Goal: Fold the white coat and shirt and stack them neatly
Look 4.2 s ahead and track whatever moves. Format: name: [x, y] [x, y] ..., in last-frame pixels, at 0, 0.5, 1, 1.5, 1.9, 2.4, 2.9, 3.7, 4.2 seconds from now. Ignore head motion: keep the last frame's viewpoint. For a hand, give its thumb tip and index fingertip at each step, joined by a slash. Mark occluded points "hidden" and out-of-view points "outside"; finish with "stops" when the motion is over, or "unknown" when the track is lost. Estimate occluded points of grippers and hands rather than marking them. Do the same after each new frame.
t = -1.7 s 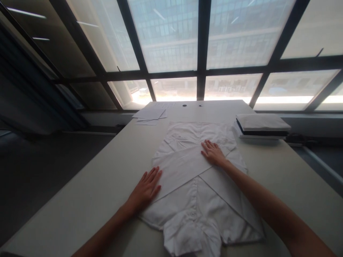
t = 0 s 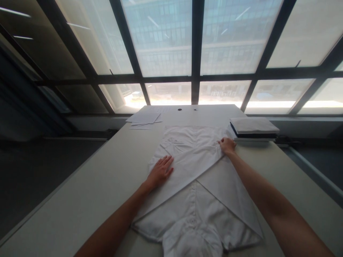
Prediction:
left hand: [173, 168]/[174, 159] [172, 168]/[173, 159] [171, 197]/[178, 183] [167, 186]/[173, 175] [191, 169]/[191, 158] stops
right hand: [219, 140]/[221, 141] [198, 154]/[199, 146] [210, 150]/[212, 142] [210, 150]/[212, 144] [211, 150]/[216, 141] [189, 162]/[187, 152] [198, 156]/[199, 147] [208, 151]/[211, 144] [201, 156]/[201, 148]

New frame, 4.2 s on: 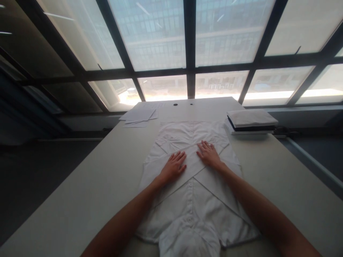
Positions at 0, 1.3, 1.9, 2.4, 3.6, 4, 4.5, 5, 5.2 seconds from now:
right hand: [197, 152]/[198, 144] [203, 149]/[205, 142] [193, 156]/[191, 147] [200, 150]/[202, 142] [195, 153]/[196, 145] [198, 151]/[199, 144] [198, 151]/[199, 144] [190, 162]/[186, 153] [192, 157]/[191, 148]

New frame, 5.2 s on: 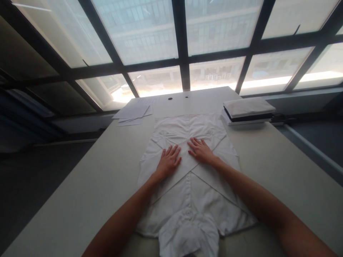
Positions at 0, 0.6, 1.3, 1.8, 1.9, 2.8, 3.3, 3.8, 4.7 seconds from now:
right hand: [189, 151]/[188, 142] [197, 144]/[198, 136] [197, 144]/[199, 136] [186, 155]/[184, 145] [188, 152]/[187, 143] [196, 144]/[197, 136] [197, 145]/[197, 137] [203, 166]/[203, 153] [208, 170]/[209, 156]

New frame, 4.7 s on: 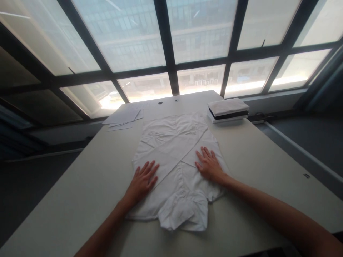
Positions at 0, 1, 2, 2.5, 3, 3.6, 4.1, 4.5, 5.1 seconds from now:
white hooded coat: [180, 159] [177, 156] [177, 153] stops
left hand: [156, 177]/[159, 165] [166, 212]/[178, 193] [167, 195]/[162, 169] [176, 175]/[181, 163] [167, 178]/[168, 168] [182, 181]/[187, 168] [187, 185]/[190, 169] [185, 186]/[186, 168] [181, 189]/[180, 169]
right hand: [196, 163]/[197, 151] [214, 197]/[196, 184] [197, 174]/[202, 177] [186, 171]/[180, 164] [194, 170]/[194, 169] [190, 170]/[182, 162] [185, 182]/[184, 166] [185, 184]/[186, 167] [185, 185]/[186, 167]

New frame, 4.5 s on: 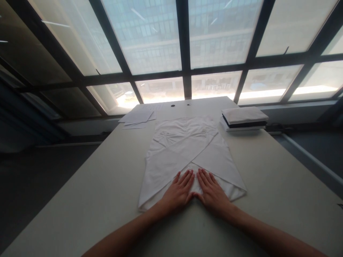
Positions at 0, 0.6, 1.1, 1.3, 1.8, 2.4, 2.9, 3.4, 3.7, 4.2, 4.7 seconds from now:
left hand: [195, 194]/[196, 176] [190, 197]/[190, 176] [190, 196]/[191, 176] [190, 197]/[191, 176] [187, 192]/[190, 175] [191, 200]/[194, 179] [190, 200]/[197, 183] [187, 195]/[193, 178] [188, 195]/[193, 179] [187, 192]/[193, 176] [187, 192]/[193, 177]
right hand: [195, 193]/[197, 174] [195, 193]/[196, 174] [195, 193]/[189, 177] [193, 196]/[190, 177] [201, 190]/[194, 177] [196, 194]/[194, 177] [207, 190]/[196, 174] [194, 195]/[193, 177] [198, 189]/[196, 174] [194, 196]/[190, 178] [203, 187]/[198, 173]

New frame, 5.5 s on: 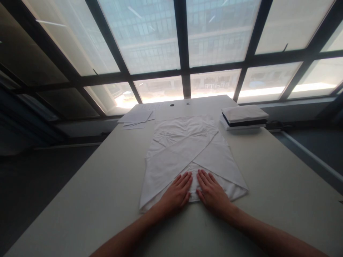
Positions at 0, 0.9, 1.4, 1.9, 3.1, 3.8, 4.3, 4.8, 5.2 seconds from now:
right hand: [199, 190]/[195, 175] [196, 192]/[194, 176] [197, 191]/[193, 176] [199, 190]/[194, 176] [197, 194]/[192, 177] [203, 189]/[195, 174] [210, 175]/[207, 164] [238, 163]/[239, 160] [233, 166]/[232, 165]

